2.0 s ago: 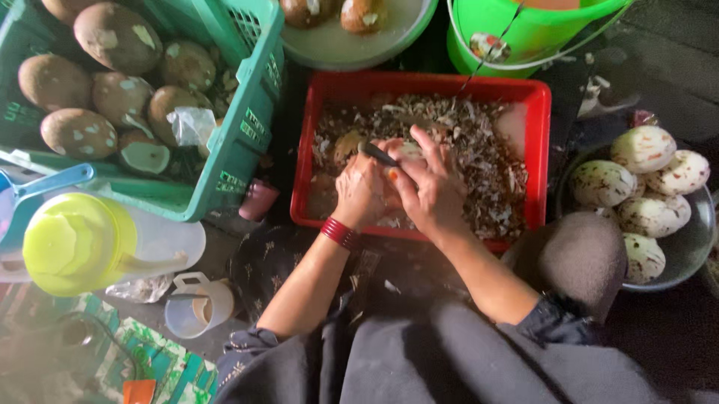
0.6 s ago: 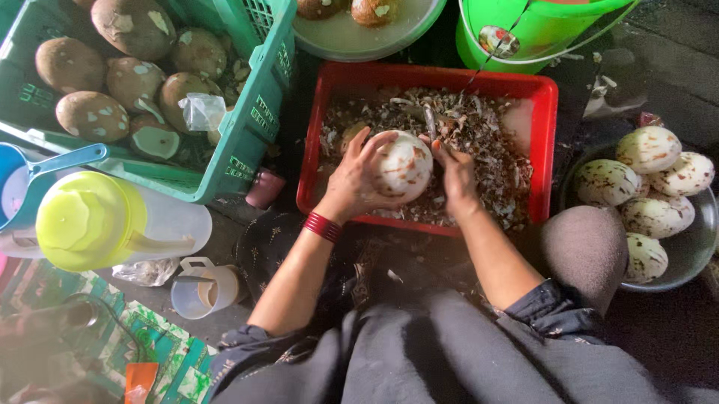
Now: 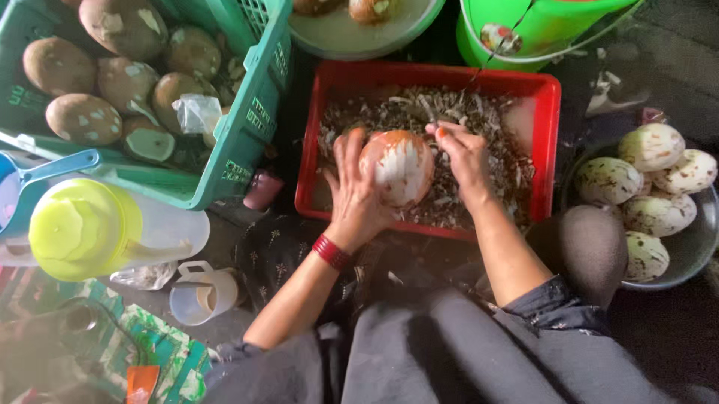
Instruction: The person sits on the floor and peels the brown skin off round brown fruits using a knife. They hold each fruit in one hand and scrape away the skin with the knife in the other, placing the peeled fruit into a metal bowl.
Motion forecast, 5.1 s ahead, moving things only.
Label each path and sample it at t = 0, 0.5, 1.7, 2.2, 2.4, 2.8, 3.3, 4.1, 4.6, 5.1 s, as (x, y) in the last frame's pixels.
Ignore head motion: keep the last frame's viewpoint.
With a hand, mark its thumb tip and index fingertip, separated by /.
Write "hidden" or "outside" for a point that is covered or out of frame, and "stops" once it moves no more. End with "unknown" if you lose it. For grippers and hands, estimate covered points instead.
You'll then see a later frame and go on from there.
black-handled knife: (434, 123) (429, 119) (430, 118) (422, 120) (419, 120) (411, 122) (428, 123) (391, 152) (415, 114) (411, 119)
left hand: (408, 212)/(384, 142) (414, 197)/(383, 127) (411, 207)/(390, 131) (408, 181)/(391, 128) (410, 201)/(393, 139) (410, 206)/(398, 136) (430, 188)/(372, 137) (425, 193)/(398, 127) (419, 203)/(401, 134) (419, 206)/(402, 133)
right hand: (443, 133)/(433, 126) (439, 140)/(425, 136) (428, 144)/(417, 138) (395, 154)/(397, 138) (406, 139)/(403, 132) (411, 140)/(404, 140) (439, 129)/(429, 133) (420, 148)/(418, 140) (417, 134)/(408, 138) (412, 131)/(408, 136)

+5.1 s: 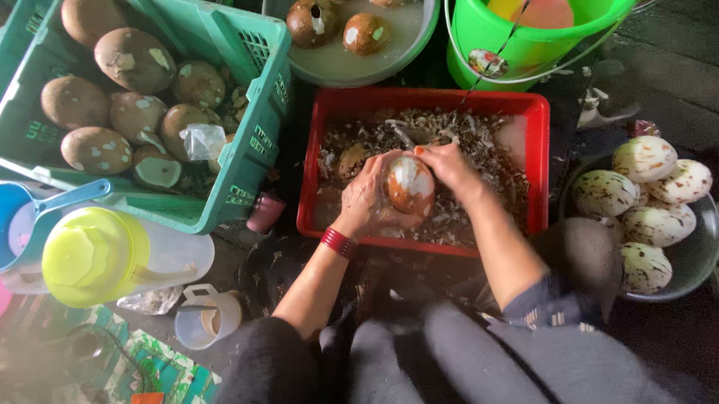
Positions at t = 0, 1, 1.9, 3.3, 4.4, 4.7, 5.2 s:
mostly peeled white coconut: (409, 184) (404, 186) (397, 186) (399, 188) (393, 178) (400, 187) (397, 187)
black-handled knife: (407, 139) (412, 144) (428, 145) hidden hidden (417, 153) (416, 146)
left hand: (418, 223)/(399, 153) (413, 211)/(394, 155) (409, 223)/(370, 163) (414, 216)/(388, 155) (406, 203)/(382, 145) (412, 220)/(390, 155) (404, 220)/(396, 165)
right hand: (408, 150)/(405, 155) (423, 148)/(409, 160) (436, 156)/(425, 160) (412, 162)/(408, 159) (417, 172)/(413, 182) (424, 163)/(413, 171) (430, 150)/(418, 156)

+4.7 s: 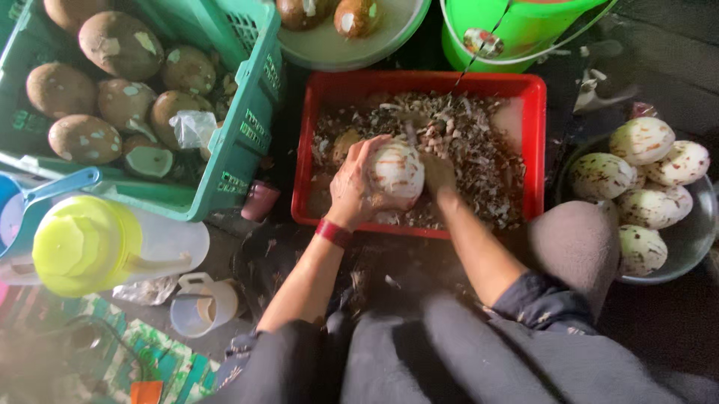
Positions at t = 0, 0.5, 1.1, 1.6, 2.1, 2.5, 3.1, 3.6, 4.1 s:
black-handled knife: (413, 139) (412, 132) (408, 126) (410, 123) (411, 119) (406, 130) (422, 126) stops
left hand: (408, 206)/(386, 140) (401, 206)/(391, 150) (411, 200)/(386, 138) (404, 211)/(396, 143) (406, 198)/(393, 137) (402, 206)/(393, 141) (400, 213)/(382, 154) (408, 199)/(384, 139) (406, 193)/(369, 140)
right hand: (420, 149)/(409, 158) (426, 136)/(414, 143) (415, 137)/(409, 146) (423, 140)/(413, 144) (414, 136)/(404, 140) (412, 142)/(404, 150) (431, 143)/(416, 142) (404, 145)/(402, 146) (430, 139)/(419, 136)

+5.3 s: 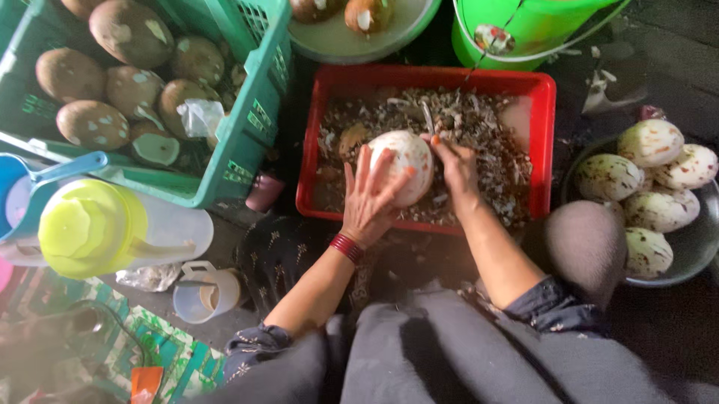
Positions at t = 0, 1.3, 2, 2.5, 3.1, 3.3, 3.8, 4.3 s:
mostly peeled white coconut: (401, 167) (369, 122) outside outside (381, 5) (464, 45) outside (698, 251)
black-handled knife: (430, 123) hidden (428, 179) stops
left hand: (406, 214)/(408, 159) (408, 164)/(342, 108) (378, 25)/outside outside/(320, 14) (339, 27)/(335, 15) (377, 47)/(379, 33) (347, 113)/(346, 135) (362, 124)/(356, 140)
right hand: (439, 136)/(427, 135) (402, 145)/(409, 101) (387, 50)/(391, 52) (362, 18)/outside (422, 14)/(404, 4) (490, 46)/(444, 38) outside (715, 243)/(711, 248)

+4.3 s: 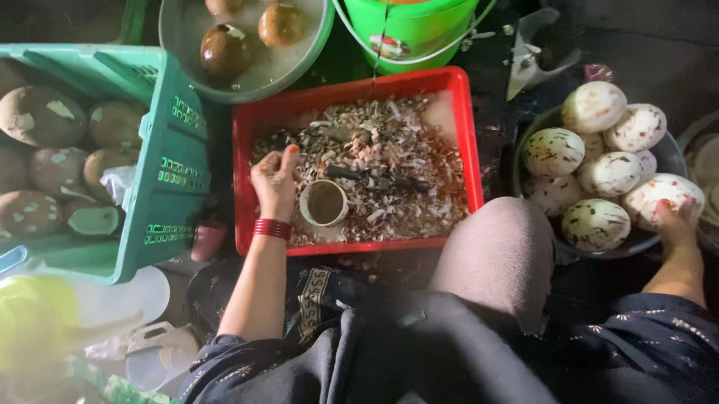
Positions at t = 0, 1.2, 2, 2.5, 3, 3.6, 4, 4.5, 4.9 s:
mostly peeled white coconut: (663, 202) hidden (627, 209) stops
brown-skinned coconut: (282, 26) outside (322, 180) (315, 187) (322, 186) stops
black-handled knife: (379, 177) hidden (397, 166) (400, 173) (400, 156) hidden hidden hidden hidden
wooden-handled knife: (331, 132) (331, 132) (331, 132) (331, 132) (331, 132) (324, 116) (324, 119) (347, 190) (349, 190)
left hand: (294, 147)/(293, 164) (276, 139)/(273, 131) (351, 209)/(307, 150) (351, 203)/(304, 157) (345, 205)/(302, 155) (343, 197)/(317, 160) (358, 208)/(306, 157) (353, 211)/(306, 154) (351, 209)/(305, 154)
right hand: (679, 191)/(679, 195) outside (398, 158)/(384, 145) (409, 169)/(393, 157) (417, 168)/(405, 157) (340, 124)/(330, 110) (356, 127)/(349, 105) (348, 185)/(335, 161) (347, 156)/(335, 132)

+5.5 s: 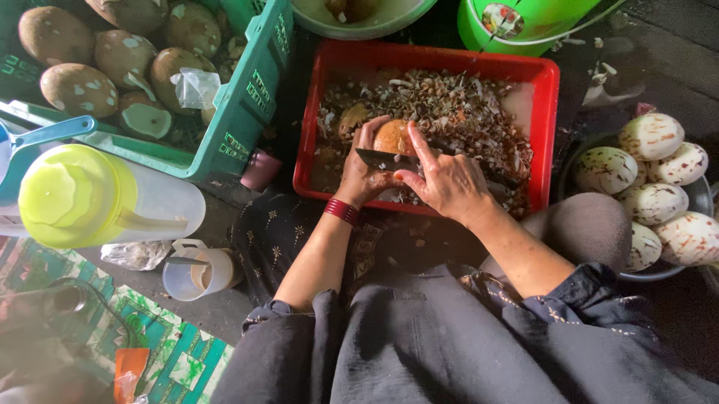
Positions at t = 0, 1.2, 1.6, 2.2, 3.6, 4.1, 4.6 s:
wooden-handled knife: (402, 164) (443, 167) (407, 137) (443, 174) (400, 160) (404, 157) (449, 186)
left hand: (413, 173)/(385, 117) (413, 181)/(379, 123) (415, 181)/(378, 125) (411, 187)/(379, 120) stops
right hand: (399, 174)/(413, 118) (423, 135)/(411, 150) (413, 150)/(425, 135) (435, 136)/(427, 154) (404, 174)/(425, 135) (406, 169)/(426, 129) (430, 138)/(416, 135)

